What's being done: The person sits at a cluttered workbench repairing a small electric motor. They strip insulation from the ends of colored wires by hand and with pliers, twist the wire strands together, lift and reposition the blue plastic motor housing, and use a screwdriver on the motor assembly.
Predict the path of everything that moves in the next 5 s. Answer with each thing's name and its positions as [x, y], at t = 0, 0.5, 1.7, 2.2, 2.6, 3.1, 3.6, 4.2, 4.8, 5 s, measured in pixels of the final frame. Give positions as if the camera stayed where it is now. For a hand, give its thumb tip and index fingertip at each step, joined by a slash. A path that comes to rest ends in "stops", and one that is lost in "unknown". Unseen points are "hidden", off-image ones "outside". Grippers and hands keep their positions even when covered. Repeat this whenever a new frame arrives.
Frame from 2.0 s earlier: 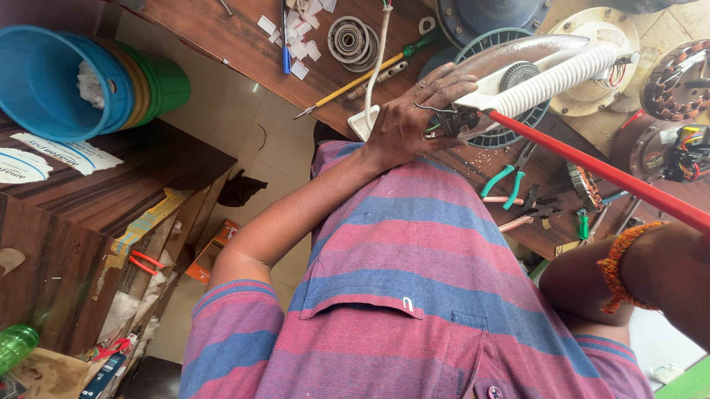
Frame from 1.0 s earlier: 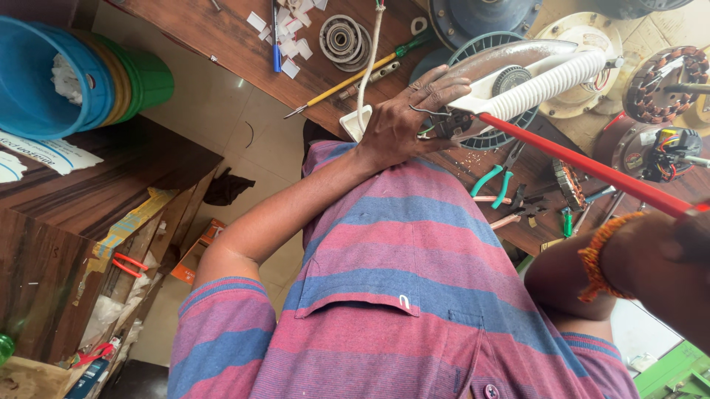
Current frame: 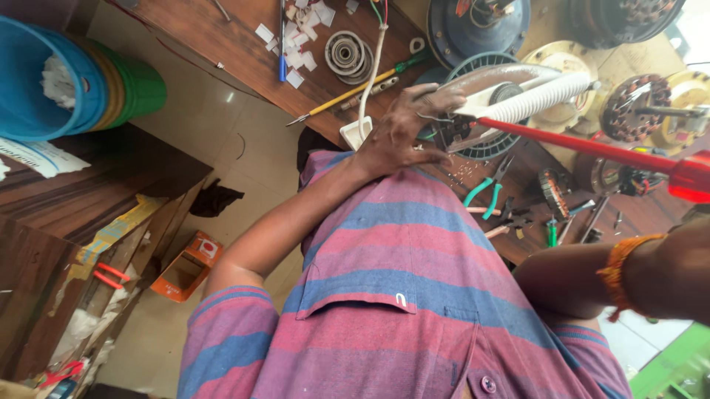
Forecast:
long red screwdriver: [621, 154] [594, 161] hidden hidden hidden [583, 173] [596, 167] [601, 181] [636, 177] outside
white clothes iron: [513, 102] [507, 89] stops
white power cord with plastic cover: [372, 78] [372, 78] [370, 113] [364, 114] [410, 125] [433, 116] [411, 118] [395, 117] [395, 118] [385, 116]
left hand: [447, 154]/[452, 98] [354, 57]/[356, 56] [378, 131]/[386, 121] [415, 165]/[415, 155] [405, 127]/[409, 132] [467, 77]/[465, 85] [466, 74]/[465, 72] [461, 83]/[463, 80] [440, 106]/[438, 95] [423, 108]/[430, 84]
right hand: outside/[701, 216] outside/[670, 201] unknown

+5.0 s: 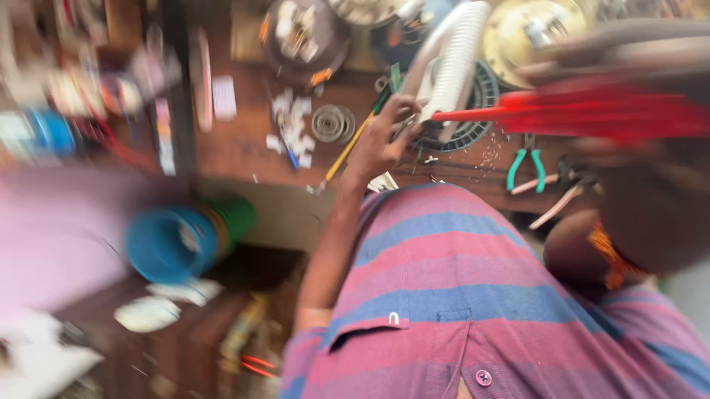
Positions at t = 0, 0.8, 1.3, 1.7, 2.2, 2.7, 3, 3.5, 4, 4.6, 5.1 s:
long red screwdriver: [505, 114] [655, 122] [578, 158] [532, 114] [518, 100] [488, 82] [480, 82] stops
white power cord with plastic cover: [390, 150] [377, 149] [369, 136] stops
short thin wire piece: [427, 155] [427, 155] [427, 155] [419, 164] [388, 170] [357, 150] [377, 151] [409, 166] [402, 183] [368, 176] [337, 170]
left hand: [417, 126]/[412, 105] [401, 170]/[390, 155] [424, 164]/[408, 147] [414, 165]/[413, 166] [370, 174]/[378, 176] [350, 152]/[363, 155] [366, 162]/[377, 168] [388, 172]/[394, 181] [398, 190]/[392, 167] [342, 180]/[352, 173] [323, 155]/[328, 150]
right hand: [548, 166]/[610, 71] [530, 195]/[581, 104] [554, 188]/[593, 129] unknown

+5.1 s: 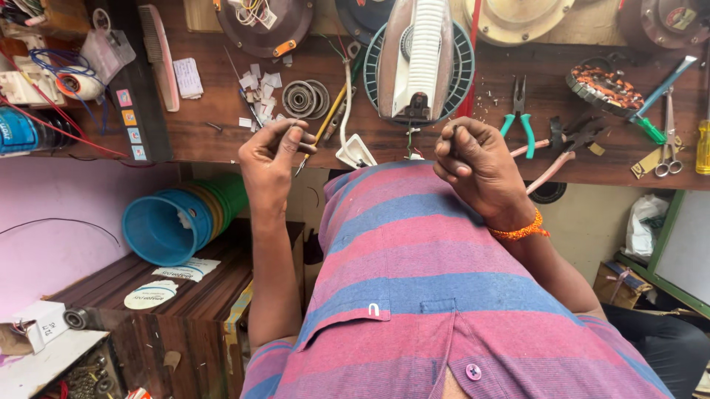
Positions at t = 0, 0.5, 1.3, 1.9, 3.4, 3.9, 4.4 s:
short thin wire piece: [311, 142] hidden hidden hidden hidden hidden [142, 123]
left hand: [297, 126]/[302, 120] [295, 104]/[303, 96] [142, 208]/[127, 206] [101, 67]/[114, 50] [290, 97]/[295, 81] [318, 134]/[317, 108] [170, 147]/[177, 128]
right hand: [467, 129]/[452, 135] [483, 117]/[478, 125] [496, 108]/[490, 110] [524, 94]/[516, 100] [541, 204]/[550, 195] [567, 261]/[576, 273] unknown

